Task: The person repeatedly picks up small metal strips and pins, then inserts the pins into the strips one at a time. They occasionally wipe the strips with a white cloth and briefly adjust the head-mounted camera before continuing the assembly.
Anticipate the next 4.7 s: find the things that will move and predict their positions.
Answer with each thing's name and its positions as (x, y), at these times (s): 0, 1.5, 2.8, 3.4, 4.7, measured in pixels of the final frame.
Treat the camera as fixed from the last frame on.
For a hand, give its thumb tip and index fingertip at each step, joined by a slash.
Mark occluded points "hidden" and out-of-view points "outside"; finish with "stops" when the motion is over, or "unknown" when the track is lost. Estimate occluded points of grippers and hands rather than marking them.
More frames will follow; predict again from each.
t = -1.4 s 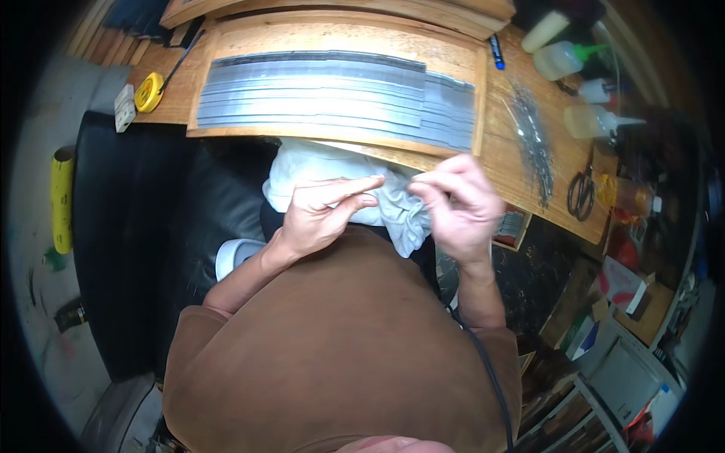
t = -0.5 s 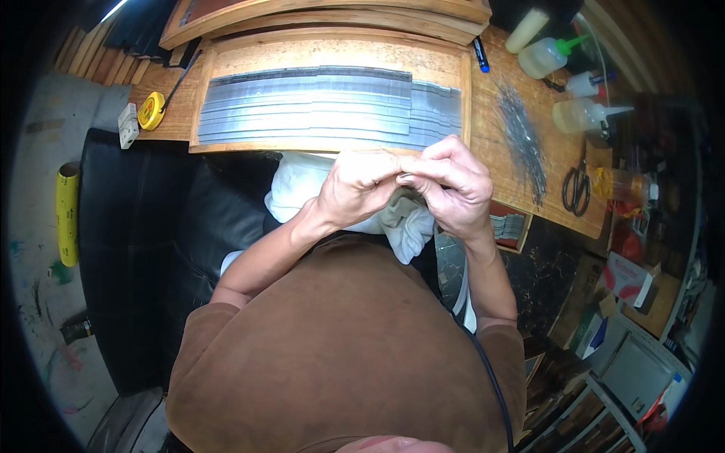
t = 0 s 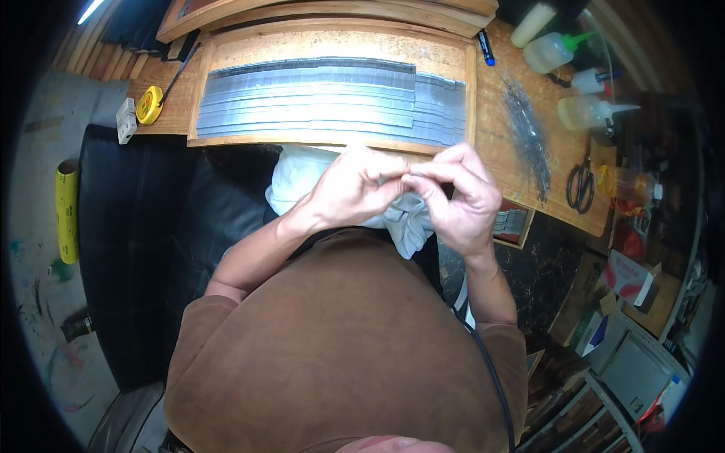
small stack of thin metal strips: (391, 180) (342, 217) (347, 186) (366, 214) (361, 214)
left hand: (411, 186)/(415, 184) (364, 214)/(367, 213) (356, 188)/(361, 186) (376, 225)/(385, 212) (368, 223)/(376, 215)
right hand: (409, 180)/(411, 169) (354, 216)/(354, 203) (362, 240)/(356, 225) (371, 225)/(369, 220) (368, 227)/(361, 220)

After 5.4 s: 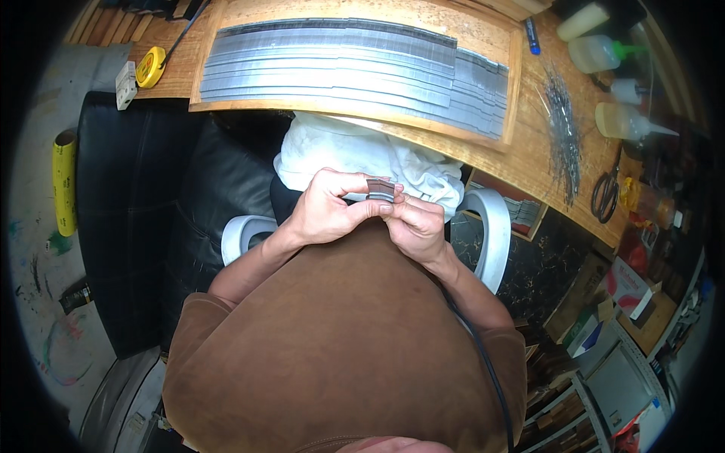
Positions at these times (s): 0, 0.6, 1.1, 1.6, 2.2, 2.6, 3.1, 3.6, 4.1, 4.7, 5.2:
small stack of thin metal strips: (381, 190) (378, 188) (381, 188) (379, 185) (390, 188) (393, 198) (387, 195) (389, 193) (387, 189) (382, 201) (380, 199)
left hand: (388, 207)/(397, 191) (387, 202)/(395, 187) (387, 205)/(397, 189) (387, 201)/(395, 189) (394, 207)/(402, 196) (396, 220)/(404, 207) (393, 217)/(400, 208) (396, 214)/(403, 205) (392, 211)/(398, 204) (393, 235)/(394, 223) (386, 189)/(398, 196)
right hand: (381, 207)/(378, 202) (372, 210)/(371, 201) (401, 189)/(401, 182) (406, 188)/(410, 183) (422, 179)/(428, 144) (390, 186)/(388, 173) (397, 186)/(398, 160) (397, 178)/(399, 161) (397, 174)/(396, 164) (383, 181)/(385, 168) (398, 182)/(417, 161)

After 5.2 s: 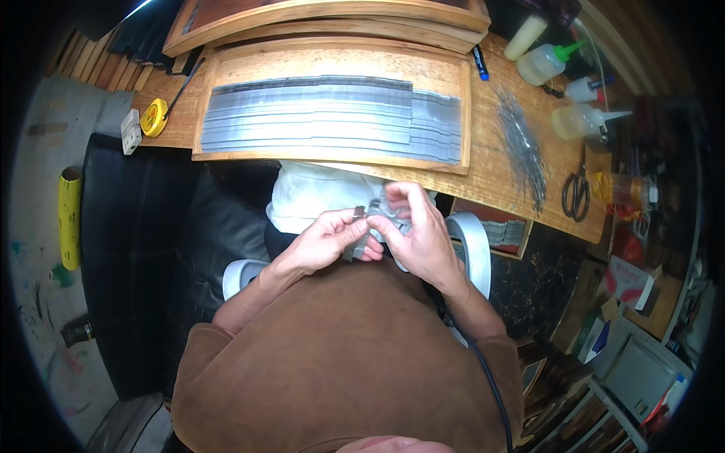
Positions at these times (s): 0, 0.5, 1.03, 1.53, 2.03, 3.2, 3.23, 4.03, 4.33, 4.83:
small stack of thin metal strips: (361, 232) (354, 214) (362, 216) (382, 219) (385, 207) (397, 199) (400, 200) (364, 221) (354, 220) (351, 220)
left hand: (366, 223)/(379, 229) (349, 198)/(368, 203) (362, 198)/(378, 193) (388, 215)/(394, 215) (393, 207)/(396, 208) (403, 213)/(400, 212) (400, 219)/(399, 218) (374, 223)/(382, 214) (359, 220)/(371, 214) (355, 220)/(360, 217)
right hand: (374, 215)/(390, 194) (365, 246)/(362, 237) (363, 260)/(365, 247) (367, 260)/(369, 249) (366, 248)/(368, 238) (397, 186)/(399, 178) (393, 195)/(394, 187) (372, 220)/(372, 207) (357, 224)/(360, 207) (354, 224)/(351, 207)

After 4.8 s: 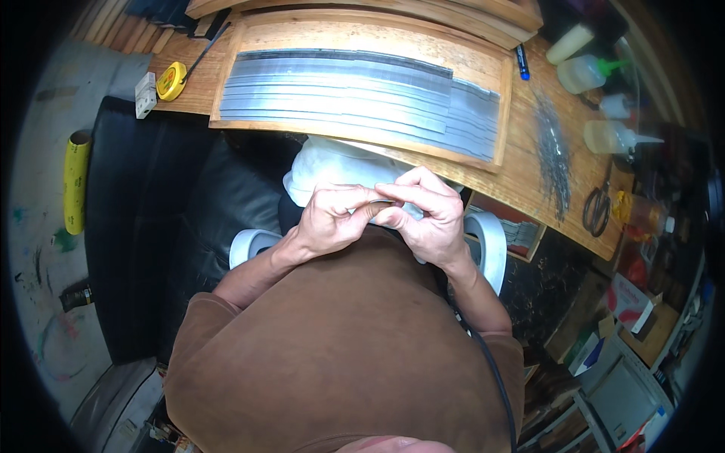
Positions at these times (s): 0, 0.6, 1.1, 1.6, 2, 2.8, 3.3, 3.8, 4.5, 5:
left hand: (378, 205)/(383, 202) (377, 212)/(388, 201) (376, 206)/(387, 195) (379, 209)/(386, 199) (379, 209)/(387, 200) (380, 204)/(389, 196) (384, 208)/(395, 197) (384, 211)/(396, 198) (386, 213)/(394, 199) (387, 207)/(399, 195)
right hand: (377, 209)/(377, 191) (376, 214)/(374, 199) (376, 211)/(378, 194) (381, 210)/(387, 203) (381, 211)/(387, 205) (434, 191)/(440, 189) (410, 203)/(414, 185) (385, 208)/(390, 202) (390, 207)/(393, 203) (445, 196)/(448, 194)

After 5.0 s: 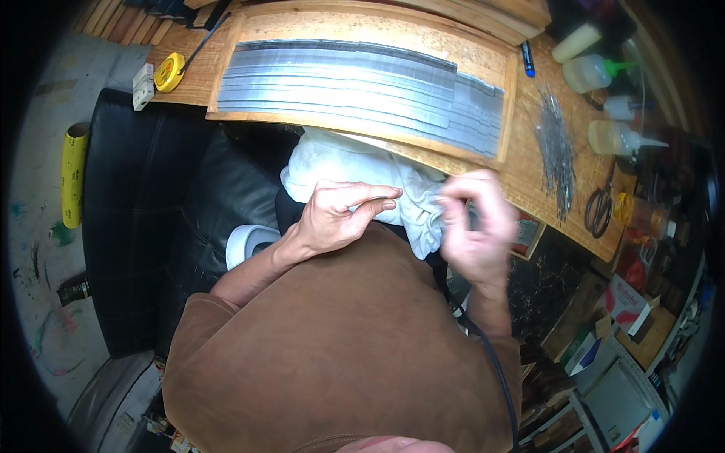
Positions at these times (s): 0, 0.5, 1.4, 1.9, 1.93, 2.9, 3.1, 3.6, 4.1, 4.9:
small stack of thin metal strips: (372, 200) (405, 185) (401, 160) (393, 216) (391, 213) (395, 194) (394, 195) (395, 191) (381, 182) (384, 182)
left hand: (386, 202)/(399, 191) (415, 193)/(430, 177) (414, 164)/(439, 151) (407, 208)/(409, 212) (406, 203)/(410, 206) (406, 184)/(411, 188) (405, 184)/(410, 188) (405, 186)/(408, 191) (397, 182)/(418, 174) (388, 185)/(411, 174)
right hand: (446, 192)/(450, 191) (425, 186)/(434, 179) (420, 166)/(419, 150) (402, 191)/(395, 187) (403, 187)/(395, 183) (404, 167)/(396, 170) (404, 167)/(395, 171) (400, 172)/(395, 172) (397, 186)/(397, 169) (382, 191)/(387, 172)

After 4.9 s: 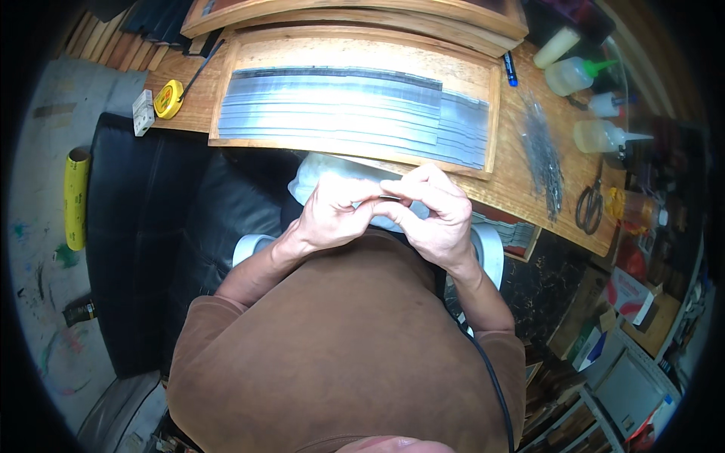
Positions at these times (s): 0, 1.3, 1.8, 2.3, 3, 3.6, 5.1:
small stack of thin metal strips: (379, 199) (362, 214) (362, 214) (362, 213) (371, 209) (401, 182) (391, 205)
left hand: (384, 202)/(404, 190) (372, 215)/(386, 202) (374, 214)/(385, 203) (376, 213)/(388, 201) (381, 210)/(392, 199) (417, 188)/(433, 174) (394, 208)/(398, 207)
right hand: (378, 208)/(382, 191) (381, 215)/(383, 208) (382, 215)/(385, 208) (382, 212)/(387, 207) (407, 202)/(410, 201) (423, 184)/(424, 174) (391, 195)/(388, 191)

